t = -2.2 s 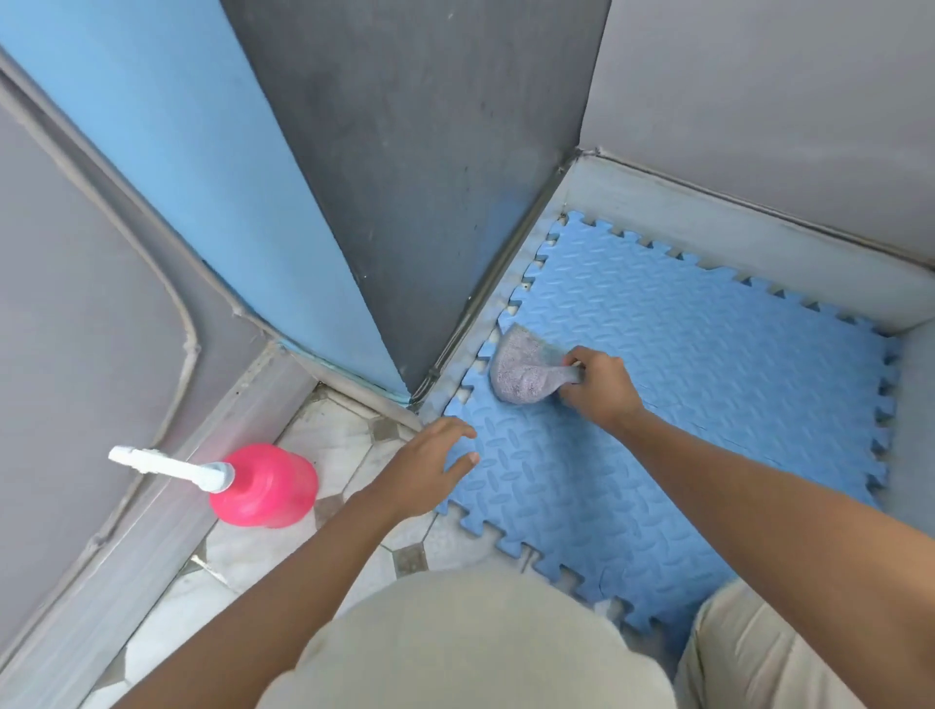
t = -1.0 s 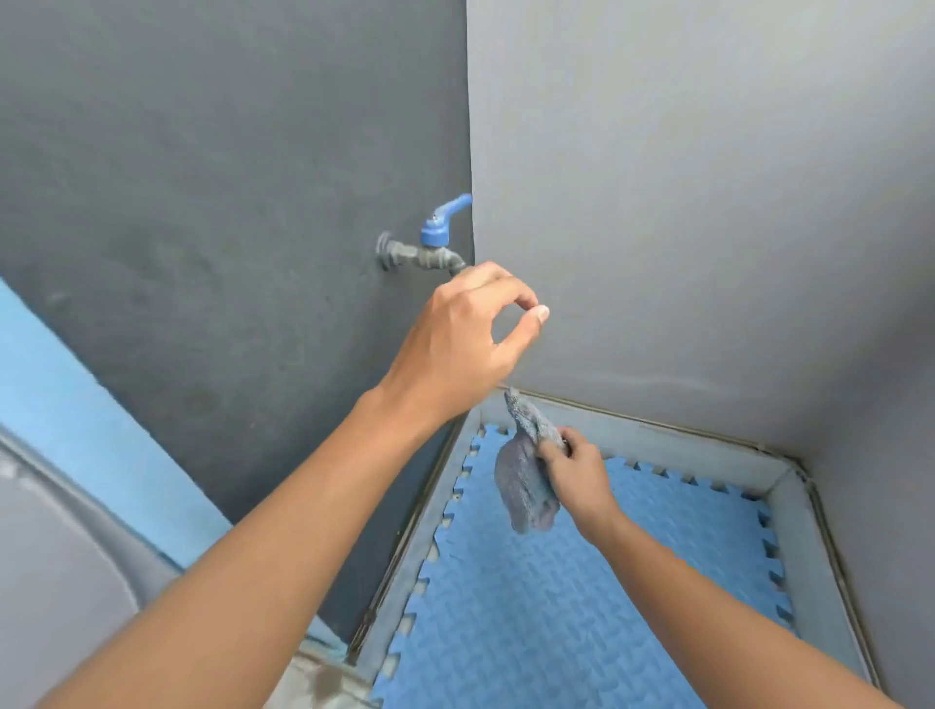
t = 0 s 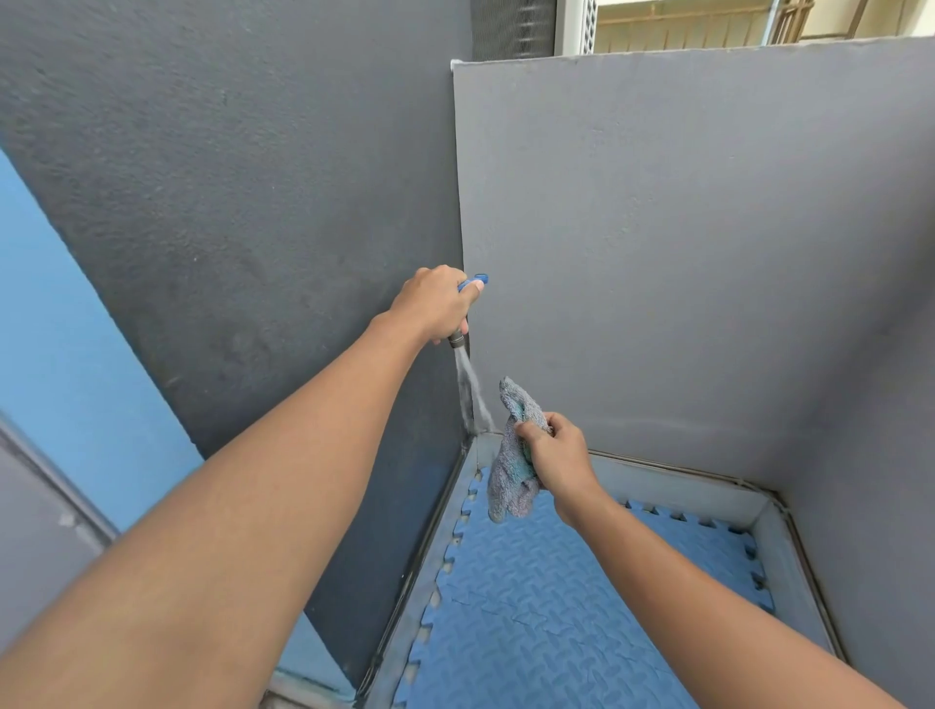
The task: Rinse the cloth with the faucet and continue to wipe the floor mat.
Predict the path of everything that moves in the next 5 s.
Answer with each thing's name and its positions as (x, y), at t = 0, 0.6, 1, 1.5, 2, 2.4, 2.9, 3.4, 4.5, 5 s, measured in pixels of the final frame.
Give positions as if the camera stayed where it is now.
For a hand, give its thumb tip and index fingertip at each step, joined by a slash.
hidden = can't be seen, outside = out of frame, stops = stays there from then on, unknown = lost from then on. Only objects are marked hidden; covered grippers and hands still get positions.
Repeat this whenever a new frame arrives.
gray cleaning cloth: (514, 456) (523, 445) (532, 444) (534, 470) (583, 572) (535, 608) (599, 623) (526, 655) outside outside
blue faucet handle: (472, 281) (473, 281) (472, 281) (457, 277) (407, 277) hidden hidden hidden hidden hidden
left hand: (474, 281)/(459, 307) (475, 280)/(453, 308) (474, 278)/(456, 309) (449, 277)/(442, 277) (463, 661)/(443, 605) outside/(426, 632) outside/(428, 632) outside/(427, 632) outside/(428, 631) outside/(426, 631)
right hand: (522, 424)/(519, 430) (535, 416)/(532, 416) (545, 416)/(543, 416) (542, 442)/(543, 439) (585, 552)/(586, 549) (506, 638)/(507, 625) (612, 662)/(611, 644) (496, 703)/(496, 679) outside outside

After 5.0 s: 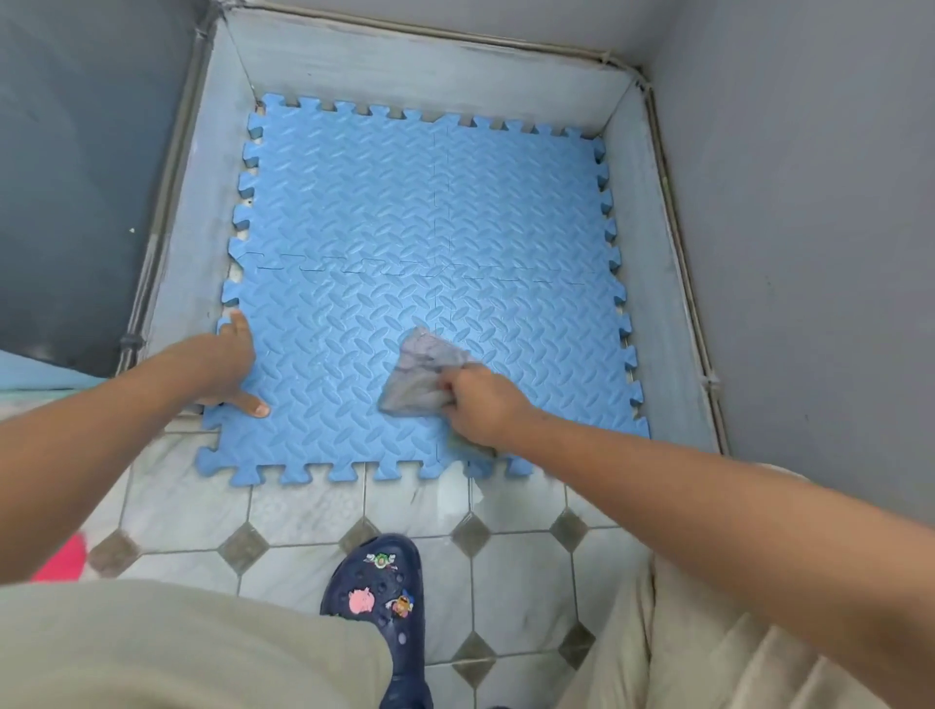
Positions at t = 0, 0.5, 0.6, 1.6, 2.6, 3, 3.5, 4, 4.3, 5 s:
gray cleaning cloth: (427, 377) (520, 384) (509, 382) (434, 336) (402, 261) (257, 356) (363, 283) (371, 424) (407, 288) (446, 290)
left hand: (277, 408)/(231, 308) (276, 411)/(231, 306) (276, 410)/(230, 306) (269, 416)/(235, 306) (237, 450)/(206, 448) (228, 462)/(197, 475) (230, 463)/(199, 473) (226, 463)/(194, 476) (230, 462)/(192, 473) (234, 459)/(194, 468)
right hand: (457, 406)/(447, 386) (508, 433)/(498, 432) (504, 426)/(493, 425) (466, 358)/(448, 333) (428, 277)/(416, 249) (254, 406)/(232, 381) (371, 305)/(362, 287) (403, 460)/(369, 439) (396, 313)/(391, 301) (458, 322)/(451, 297)

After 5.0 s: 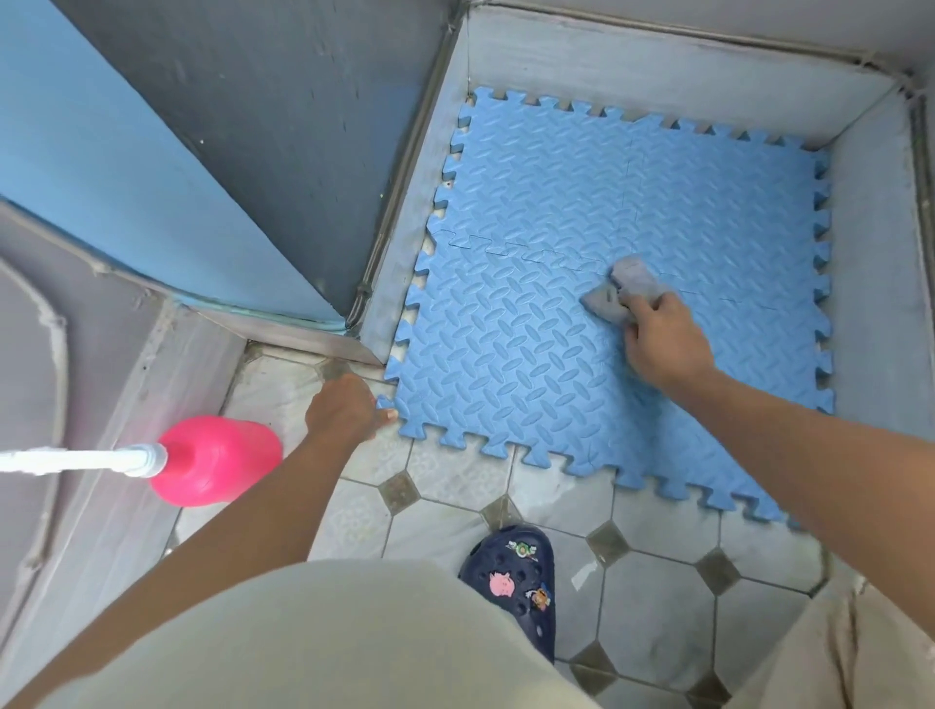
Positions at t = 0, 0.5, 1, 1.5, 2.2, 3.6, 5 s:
gray cleaning cloth: (624, 292) (472, 381) (719, 375) (705, 364) (636, 289) (760, 166) (761, 253)
left hand: (399, 411)/(366, 411) (387, 415)/(364, 403) (486, 344)/(460, 292) (488, 341)/(463, 289) (491, 339)/(449, 243) (499, 332)/(451, 238) (503, 331)/(450, 240)
right hand: (630, 326)/(626, 300) (470, 418)/(457, 387) (694, 398)/(704, 370) (715, 401)/(717, 379) (650, 317)/(643, 292) (738, 176)/(743, 166) (736, 273)/(747, 253)

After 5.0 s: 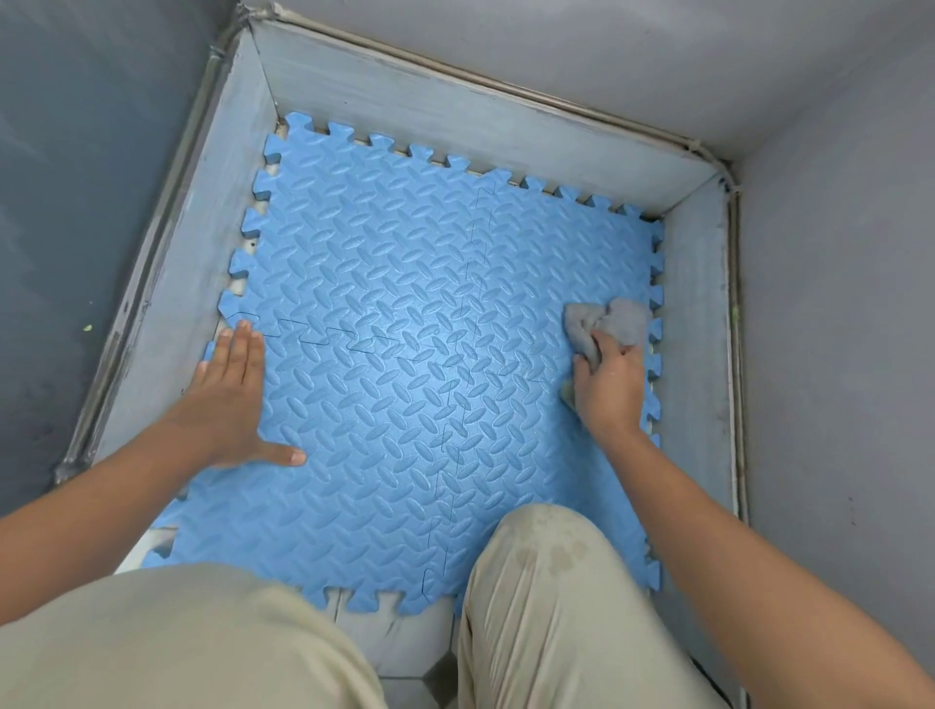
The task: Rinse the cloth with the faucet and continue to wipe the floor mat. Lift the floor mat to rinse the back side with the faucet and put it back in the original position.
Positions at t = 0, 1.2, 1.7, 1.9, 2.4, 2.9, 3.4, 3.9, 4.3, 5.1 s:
gray cleaning cloth: (603, 333) (586, 224) (279, 261) (463, 299) (226, 518) outside outside stops
blue foam floor mat: (446, 365) (446, 365) (446, 365) (446, 365) (446, 365) (446, 365) (446, 365) (463, 409) (468, 417) (218, 448)
left hand: (317, 460)/(250, 332) (314, 462)/(254, 335) (310, 458)/(251, 332) (310, 459)/(246, 328) (228, 557)/(233, 453) outside (177, 543)/(139, 532) (232, 545)/(167, 541) (90, 464)/outside unknown
right hand: (579, 360)/(589, 336) (569, 246)/(592, 224) (336, 300)/(315, 269) (489, 345)/(484, 308) (300, 513)/(264, 477) (43, 663)/(36, 588) (371, 530)/(366, 482) (359, 559)/(373, 497) (350, 560)/(364, 496) unknown

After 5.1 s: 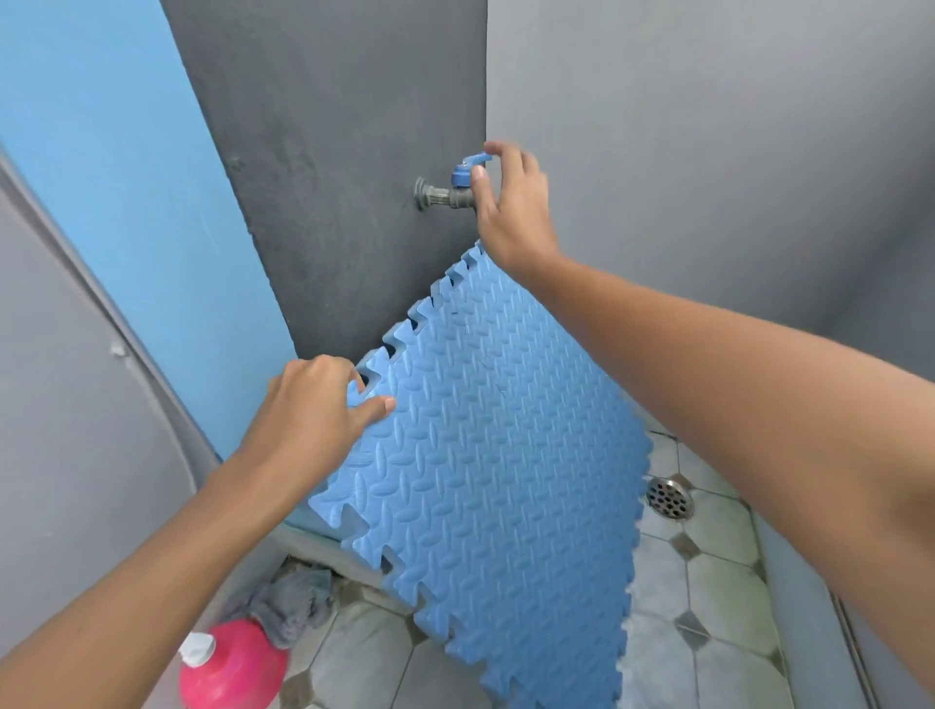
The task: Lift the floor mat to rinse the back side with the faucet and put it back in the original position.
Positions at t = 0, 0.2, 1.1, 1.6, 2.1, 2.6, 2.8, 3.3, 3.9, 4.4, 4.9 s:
blue foam floor mat: (497, 475) (495, 465) (466, 452) (459, 451) (457, 446) (461, 436) (448, 446) (439, 445) (453, 447) (473, 449) (470, 450)
left hand: (396, 388)/(355, 389) (394, 386)/(356, 381) (374, 381)/(331, 370) (378, 384)/(337, 371) (379, 385)/(337, 381) (380, 386)/(337, 380) (384, 391)/(340, 389) (386, 387)/(343, 390) (373, 388)/(336, 384) (376, 386)/(338, 381) (376, 384)/(339, 374)
right hand: (482, 170)/(487, 156) (446, 166)/(470, 156) (440, 155)/(473, 179) (437, 350)/(460, 324) (524, 412)/(541, 408) (365, 428)/(395, 371) (468, 492)/(483, 451) (448, 285)/(462, 261) (437, 426)/(457, 388) (463, 151)/(474, 177) (449, 178)/(472, 173)

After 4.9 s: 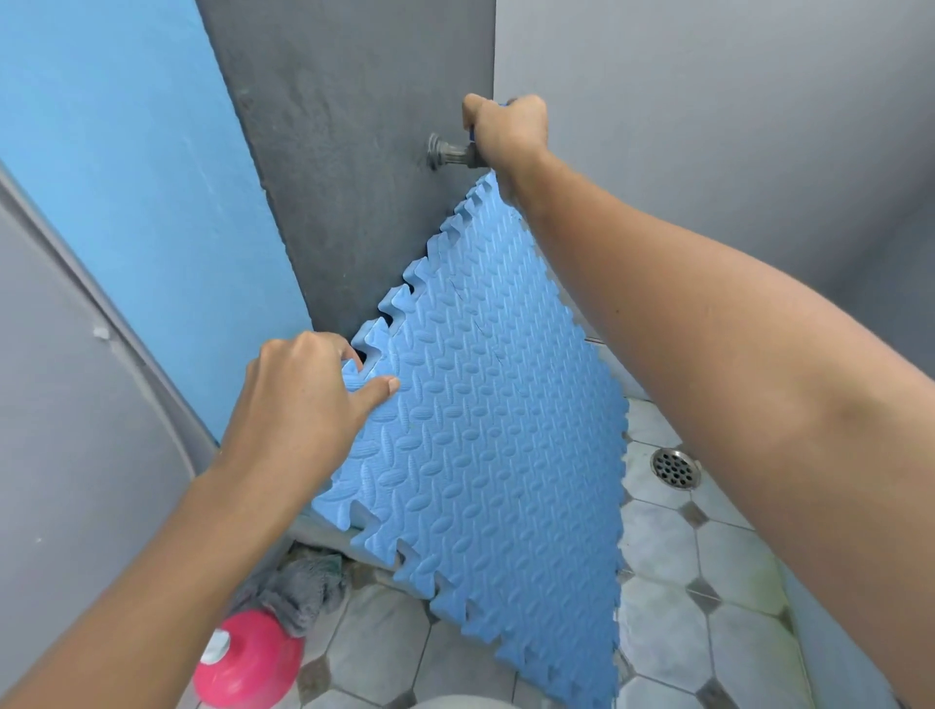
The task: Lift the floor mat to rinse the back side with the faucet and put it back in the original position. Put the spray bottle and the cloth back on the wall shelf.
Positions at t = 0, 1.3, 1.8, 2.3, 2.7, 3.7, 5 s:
blue foam floor mat: (489, 431) (674, 510) outside hidden hidden hidden hidden
blue faucet handle: (505, 105) outside outside hidden hidden hidden hidden
left hand: (403, 365)/(357, 355) (636, 392)/(539, 482) unknown
right hand: (467, 133)/(494, 127) outside unknown

